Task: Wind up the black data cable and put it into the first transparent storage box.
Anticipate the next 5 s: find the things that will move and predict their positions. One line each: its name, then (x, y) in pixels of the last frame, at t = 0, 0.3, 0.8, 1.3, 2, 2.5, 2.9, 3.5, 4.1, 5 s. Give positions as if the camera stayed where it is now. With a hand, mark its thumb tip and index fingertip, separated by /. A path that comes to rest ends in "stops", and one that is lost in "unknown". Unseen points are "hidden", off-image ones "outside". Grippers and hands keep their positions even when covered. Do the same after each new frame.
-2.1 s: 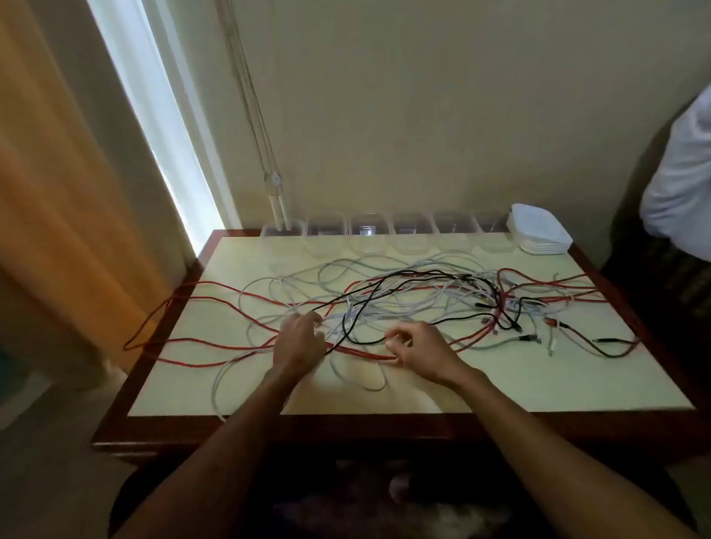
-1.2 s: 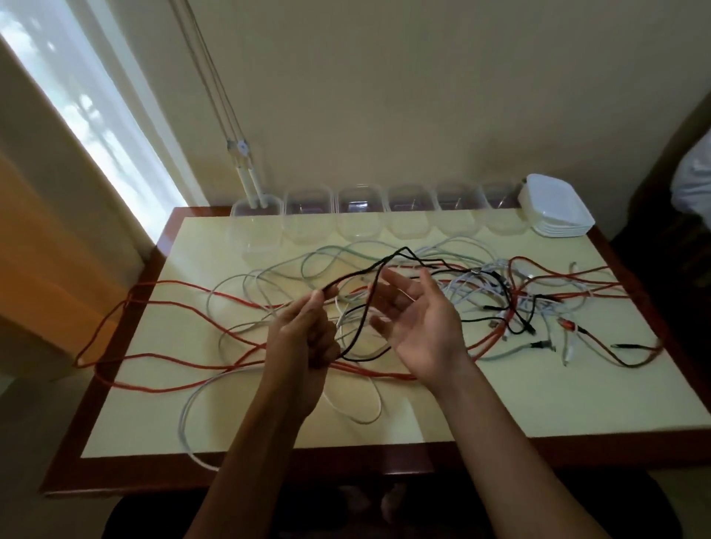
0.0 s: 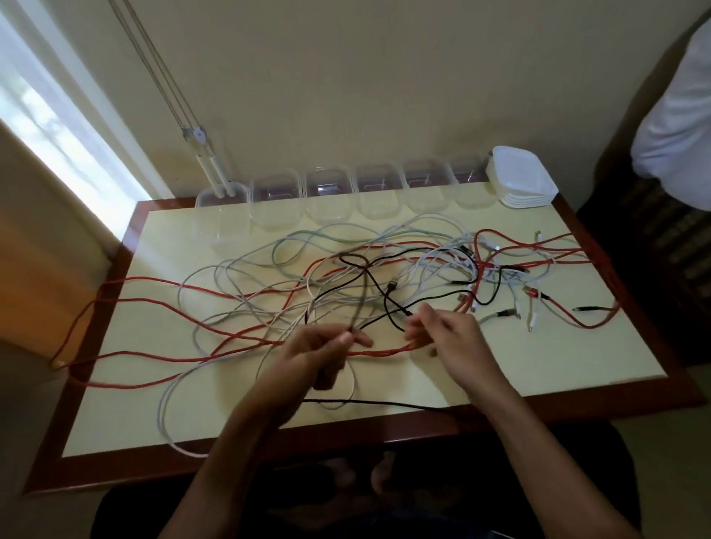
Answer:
black data cable: (364, 295) (362, 328) (364, 282) (352, 262) (347, 338) (357, 323) (331, 349) (341, 344) (310, 330) (347, 348)
left hand: (349, 336)/(368, 344) (343, 361)/(360, 370) (354, 306)/(357, 333) (314, 287)/(322, 245) (337, 332)/(353, 338) (360, 330)/(366, 347) (291, 310)/(287, 320) (346, 341)/(355, 365) (243, 298)/(249, 309) (348, 345)/(337, 379)
right hand: (422, 303)/(406, 321) (379, 233)/(360, 247) (390, 254)/(375, 276) (409, 269)/(401, 271) (355, 333)/(361, 351) (360, 290)/(365, 310) (340, 360)/(336, 366) (345, 320)/(348, 338) (352, 343)/(361, 368) (362, 303)/(371, 318)

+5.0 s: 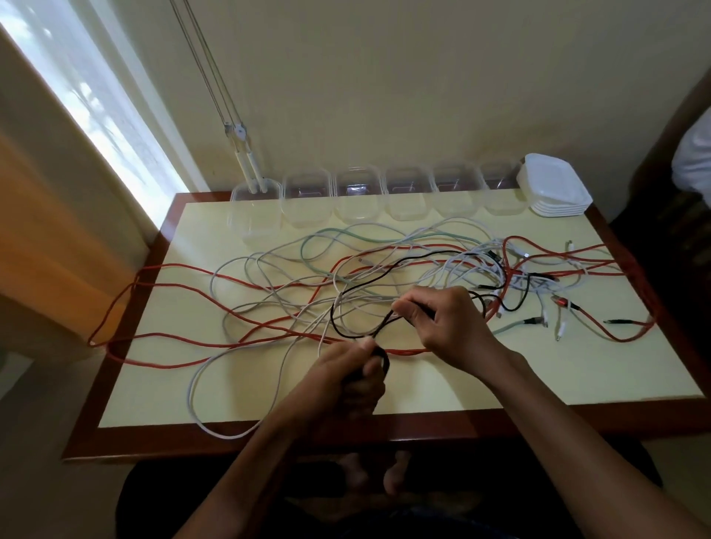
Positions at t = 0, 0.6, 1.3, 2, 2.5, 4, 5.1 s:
black data cable: (380, 339) (335, 331) (399, 333) (392, 328) (387, 323) (344, 341) (357, 343)
left hand: (380, 336)/(368, 369) (285, 285)/(280, 294) (392, 338)/(391, 357) (379, 325)/(385, 346) (388, 329)/(394, 352) (329, 296)/(350, 309) (350, 333)/(345, 345)
right hand: (393, 298)/(400, 314) (364, 354)/(382, 371) (418, 316)/(405, 331) (403, 311)/(439, 294) (403, 317)/(394, 335) (370, 362)/(371, 378) (372, 337)/(377, 369)

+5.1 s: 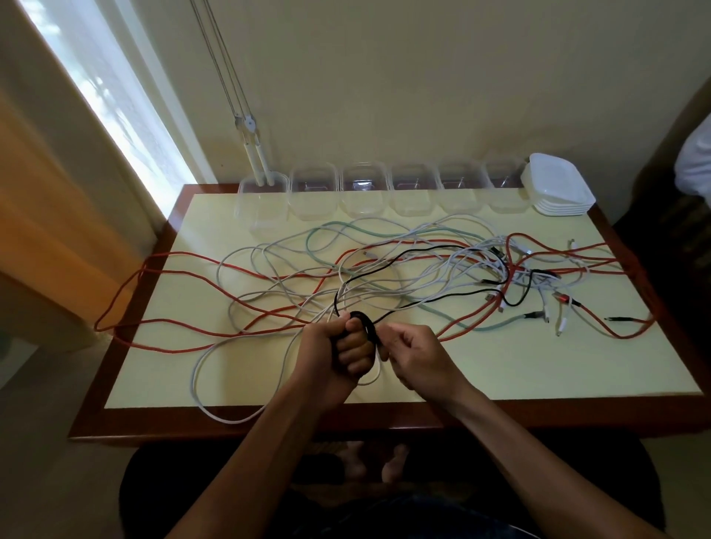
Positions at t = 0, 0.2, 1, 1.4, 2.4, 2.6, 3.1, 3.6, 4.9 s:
black data cable: (362, 329) (366, 333) (388, 368) (405, 370) (375, 377) (370, 372) (394, 372) stops
left hand: (356, 318)/(351, 329) (358, 326)/(353, 337) (368, 335)/(387, 356) (390, 340)/(397, 364) (355, 350)/(361, 372) (354, 351)/(356, 369) (373, 336)/(397, 353) (377, 343)/(390, 362) (366, 339)/(377, 361)
right hand: (377, 323)/(381, 355) (370, 334)/(372, 358) (407, 347)/(390, 353) (409, 360)/(397, 350) (405, 354)/(406, 371) (424, 354)/(393, 369) (401, 365)/(390, 358) (399, 359)/(382, 367) (418, 357)/(424, 379)

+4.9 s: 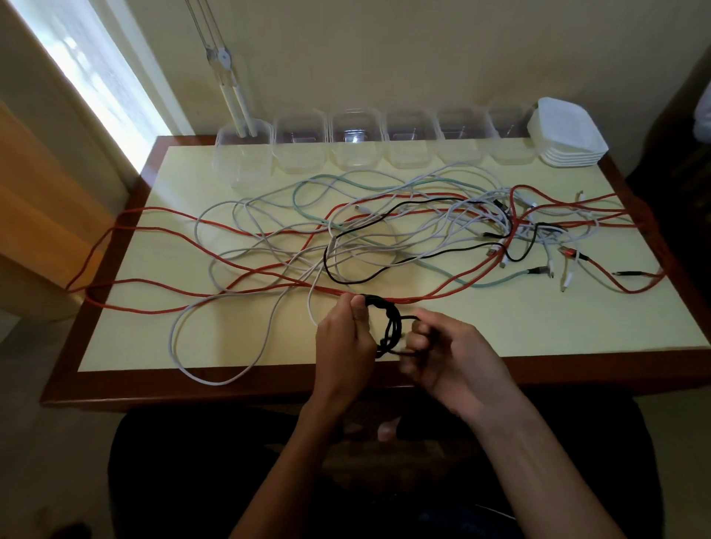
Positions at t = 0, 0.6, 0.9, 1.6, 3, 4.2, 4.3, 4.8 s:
black data cable: (386, 326) (381, 326) (384, 323) (380, 318) (366, 308) (417, 307) (410, 311) (385, 325)
left hand: (358, 292)/(370, 316) (358, 295)/(370, 316) (365, 295)/(392, 311) (360, 300)/(379, 308) (335, 288)/(362, 293) (380, 320)/(383, 314) (374, 309)/(381, 299) (392, 323)/(392, 314)
right hand: (415, 309)/(421, 332) (405, 325)/(401, 323) (390, 318)/(389, 313) (368, 325)/(366, 305) (398, 338)/(385, 325) (427, 293)/(419, 291) (421, 295)/(414, 293) (395, 312)/(399, 295)

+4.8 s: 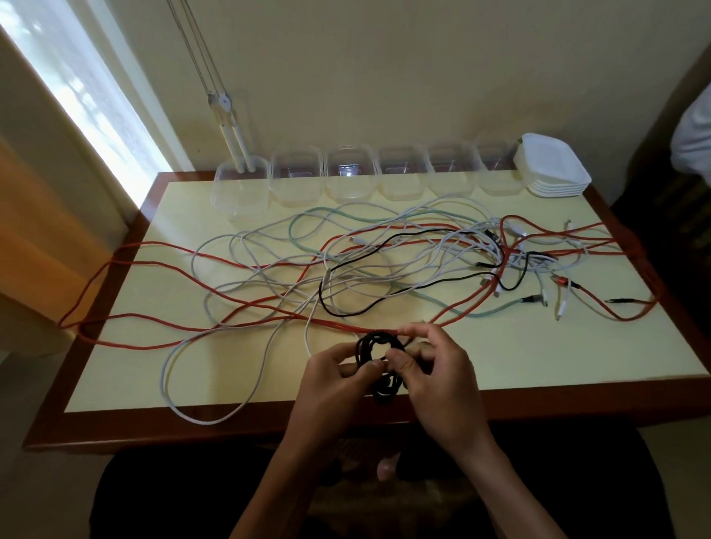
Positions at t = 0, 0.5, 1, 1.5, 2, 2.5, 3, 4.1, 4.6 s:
black data cable: (380, 360) (371, 360) (375, 360) (384, 354) (384, 358) (391, 362) (381, 365) (303, 256) (246, 187)
left hand: (386, 358)/(386, 348) (372, 352)/(381, 355) (369, 377)/(370, 348) (379, 354)/(375, 345) (369, 366)/(378, 335) (377, 354)/(391, 346) (372, 358)/(388, 350) (236, 252)/(239, 252) (230, 253)/(219, 241)
right hand: (389, 347)/(393, 329) (382, 363)/(373, 347) (379, 358)/(375, 375) (384, 335)/(392, 360) (399, 347)/(404, 348) (411, 354)/(403, 343) (397, 351)/(394, 345) (311, 263)/(313, 238) (241, 187)/(250, 174)

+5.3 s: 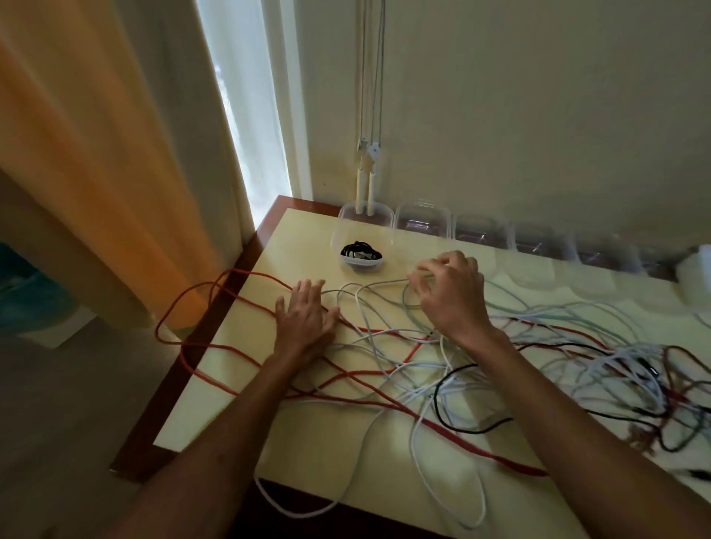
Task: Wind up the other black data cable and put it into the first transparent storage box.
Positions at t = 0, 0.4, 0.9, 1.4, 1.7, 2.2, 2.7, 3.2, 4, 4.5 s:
black data cable: (483, 430) (483, 430) (483, 430) (483, 430) (483, 430) (483, 430) (483, 430) (483, 430) (483, 430) (505, 500)
red data cable: (397, 403) (397, 403) (397, 403) (397, 403) (381, 390) (406, 327) (446, 303) (469, 371) (423, 496) (444, 515)
left hand: (335, 303)/(321, 281) (380, 326)/(352, 299) (334, 415)/(336, 385) (368, 418)/(367, 391) (388, 436)/(386, 419) (397, 354)/(405, 362) (451, 320)/(458, 325) (408, 339)/(412, 362) (372, 406)/(377, 386) (469, 431)/(461, 421)
right hand: (413, 271)/(420, 269) (466, 437)/(459, 411) (468, 454)/(457, 429) (501, 456)/(499, 443) (498, 450)/(495, 442) (520, 447)/(511, 425) (517, 435)/(505, 450) outside (572, 498)/(550, 509) (543, 511)/(527, 512)

